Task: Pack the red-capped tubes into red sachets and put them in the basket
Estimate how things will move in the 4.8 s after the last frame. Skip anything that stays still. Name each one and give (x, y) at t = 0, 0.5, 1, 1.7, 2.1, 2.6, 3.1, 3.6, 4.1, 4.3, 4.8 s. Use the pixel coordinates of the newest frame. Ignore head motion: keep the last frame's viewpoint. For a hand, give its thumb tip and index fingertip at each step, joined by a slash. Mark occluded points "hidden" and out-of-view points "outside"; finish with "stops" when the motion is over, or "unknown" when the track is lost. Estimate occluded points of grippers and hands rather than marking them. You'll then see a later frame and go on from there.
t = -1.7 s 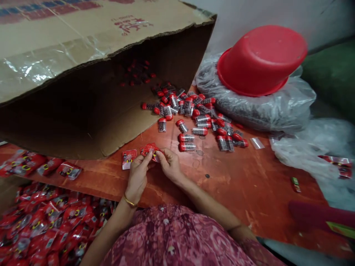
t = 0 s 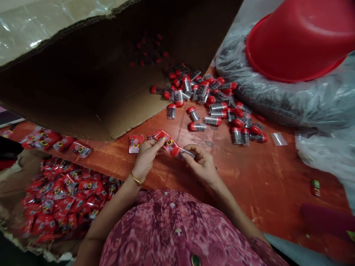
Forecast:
red printed sachet: (168, 143) (163, 136) (160, 132) (144, 144) hidden hidden hidden hidden hidden hidden hidden
red-capped clear tube: (182, 152) (178, 148) (174, 143) hidden hidden hidden hidden hidden hidden hidden hidden
red printed sachet: hidden hidden hidden hidden (160, 139) (161, 138) (161, 136) (167, 128) (162, 135) stops
red-capped clear tube: (197, 127) (197, 127) (197, 127) (197, 127) (191, 131) (190, 132) (190, 132) (190, 132) (190, 132) (190, 132) (185, 150)
left hand: (168, 136)/(166, 143) (173, 140)/(170, 143) (170, 136)/(171, 141) (153, 149)/(155, 150) unknown
right hand: (183, 154)/(183, 152) (177, 147)/(179, 145) (169, 143)/(173, 142) (154, 153)/(163, 153) (190, 133)/(193, 127) (178, 144)/(178, 139) (159, 138)/(162, 138) (167, 131)/(168, 140) (166, 137)/(166, 146) (176, 136)/(175, 136) (191, 147)/(190, 145)

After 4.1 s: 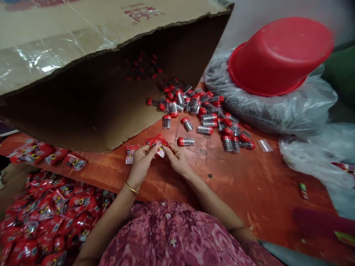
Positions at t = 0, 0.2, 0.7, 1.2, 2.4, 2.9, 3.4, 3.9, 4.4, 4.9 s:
red printed sachet: (159, 145) (159, 147) (159, 145) (159, 148) (157, 142) (157, 147) (127, 154) hidden hidden hidden
red-capped clear tube: (186, 142) (186, 142) (181, 160) (171, 155) (168, 154) (166, 153) hidden hidden hidden hidden
red printed sachet: hidden hidden hidden hidden hidden hidden (150, 148) (150, 148) (152, 149) (160, 142)
red-capped clear tube: (187, 124) (187, 124) (187, 124) (187, 124) (187, 124) (187, 124) (187, 124) (176, 147) stops
left hand: (160, 144)/(160, 151) (161, 144)/(159, 148) (160, 142)/(157, 149) (160, 143)/(159, 149) (166, 147)/(168, 153) (166, 148)/(167, 156) (134, 157)/(137, 161) unknown
right hand: (163, 147)/(164, 155) (173, 146)/(171, 145) (187, 156)/(186, 154) (178, 154)/(179, 154) (170, 152)/(171, 155) (166, 155)/(167, 155) (155, 149)/(159, 147) (181, 152)/(175, 144) (172, 153)/(169, 149) (165, 142)/(166, 151)

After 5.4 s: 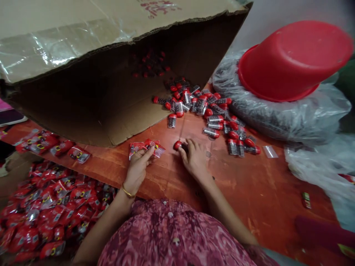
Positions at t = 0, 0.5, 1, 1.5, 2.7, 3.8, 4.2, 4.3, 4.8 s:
red-capped clear tube: (181, 146) (181, 160) (174, 159) (173, 154) hidden hidden hidden hidden hidden
red printed sachet: hidden hidden hidden hidden (153, 148) (167, 143) (166, 151) (165, 151) (160, 146)
red-capped clear tube: (211, 133) (211, 133) (211, 133) (211, 133) (189, 153) (192, 148) (192, 148) (192, 148) (187, 149)
left hand: (157, 147)/(155, 150) (162, 145)/(160, 150) (169, 149)/(167, 151) unknown
right hand: (179, 148)/(180, 145) (180, 162)/(181, 161) (173, 159)/(175, 160) (170, 154)/(169, 154) (189, 156)/(184, 148) (171, 145)/(169, 153) (176, 150)/(175, 160) (181, 148)/(182, 157) (187, 152)/(190, 150)

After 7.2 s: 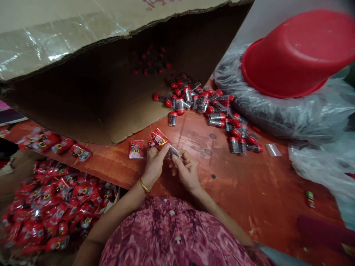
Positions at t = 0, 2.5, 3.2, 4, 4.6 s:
bunch of red-capped tubes: hidden (208, 158) (195, 168) (184, 157) (182, 157)
left hand: (171, 143)/(170, 151) (209, 168)/(206, 163) (203, 173)/(198, 166) (185, 161)/(185, 155) (181, 161)/(182, 159)
right hand: (173, 155)/(173, 155) (223, 151)/(209, 153) (190, 182)/(191, 153) (183, 171)/(185, 151) (157, 148)/(161, 131)

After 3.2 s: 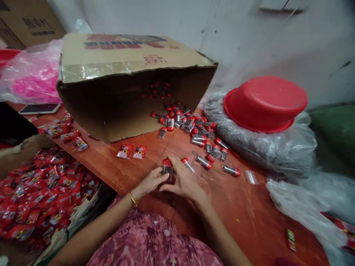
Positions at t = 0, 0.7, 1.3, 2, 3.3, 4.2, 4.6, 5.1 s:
red printed sachet: (140, 152) (140, 152) (140, 152) (140, 152) (144, 153) (149, 145) (150, 150) (159, 145)
bunch of red-capped tubes: (168, 171) (163, 163) (162, 164) (161, 165) hidden hidden hidden hidden
left hand: (172, 175)/(173, 173) (164, 167)/(165, 163) (161, 167)/(163, 167) (161, 167)/(163, 167) (145, 152)/(147, 153) (146, 142)/(148, 141) (149, 146)/(149, 152) (149, 144)/(148, 136)
right hand: (162, 183)/(167, 157) (159, 174)/(163, 156) (141, 148)/(149, 138) (145, 140)/(151, 130) (174, 146)/(180, 140) (147, 146)/(146, 151) (156, 146)/(154, 154) (162, 144)/(161, 153)

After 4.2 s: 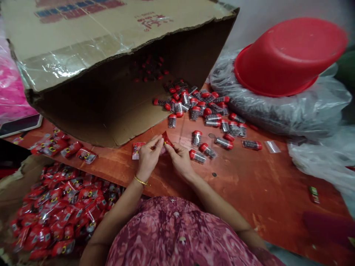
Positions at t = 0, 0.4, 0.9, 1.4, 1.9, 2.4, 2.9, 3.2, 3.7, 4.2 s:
red printed sachet: (165, 141) (168, 147) (177, 139) (173, 140) (166, 138) (165, 141) (166, 138) (162, 135) (164, 134) (158, 137)
red-capped clear tube: (196, 138) (196, 138) (196, 138) (196, 138) (195, 137) (183, 151) (182, 148) (178, 146) (179, 145) (174, 148)
left hand: (162, 139)/(161, 136) (167, 143)/(166, 148) (163, 140)/(159, 130) (177, 141)/(174, 144) (166, 135)/(164, 138) (168, 137)/(168, 141) (175, 142)/(174, 142) (173, 141)/(170, 141) (172, 138)/(173, 141) (170, 139)/(172, 141)
right hand: (166, 145)/(164, 150) (175, 141)/(173, 150) (182, 138)/(181, 147) (177, 142)/(174, 150) (193, 137)/(199, 138) (188, 153)/(180, 149) (182, 151)/(174, 144) (178, 151)/(179, 142) (175, 148)/(177, 145) (170, 150)/(170, 148)

